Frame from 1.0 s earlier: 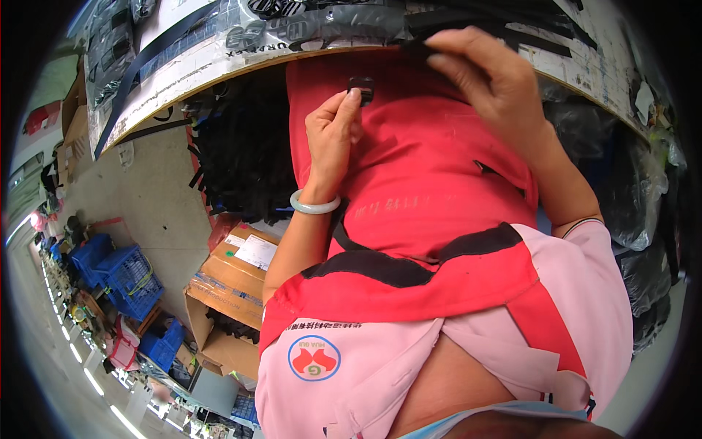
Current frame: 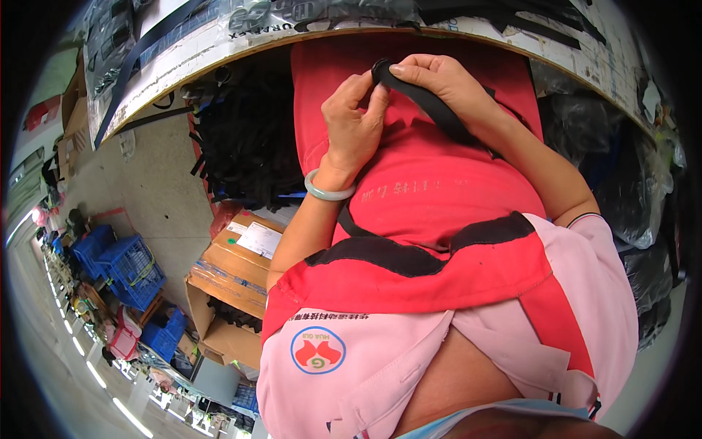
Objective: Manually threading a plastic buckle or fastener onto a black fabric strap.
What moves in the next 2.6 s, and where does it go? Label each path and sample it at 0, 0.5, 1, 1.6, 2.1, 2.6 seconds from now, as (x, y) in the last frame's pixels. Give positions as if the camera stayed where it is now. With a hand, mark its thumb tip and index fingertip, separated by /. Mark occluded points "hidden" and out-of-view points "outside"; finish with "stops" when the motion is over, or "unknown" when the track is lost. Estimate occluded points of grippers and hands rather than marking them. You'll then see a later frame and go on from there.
black plastic buckle: (381, 70) (388, 77) (385, 79) (367, 118) (339, 130) (332, 113)
black fabric strap: (437, 108) (438, 108) (405, 97) (372, 137) (338, 150) (339, 131)
left hand: (386, 86)/(385, 73) (381, 91)/(388, 81) (380, 81)/(381, 74) (356, 120)/(360, 111) (335, 129)/(336, 122) (326, 119)/(324, 111)
right hand: (398, 68)/(396, 84) (401, 65)/(390, 68) (405, 85)/(405, 76) (366, 101)/(372, 111) (343, 121)/(337, 114) (342, 103)/(350, 111)

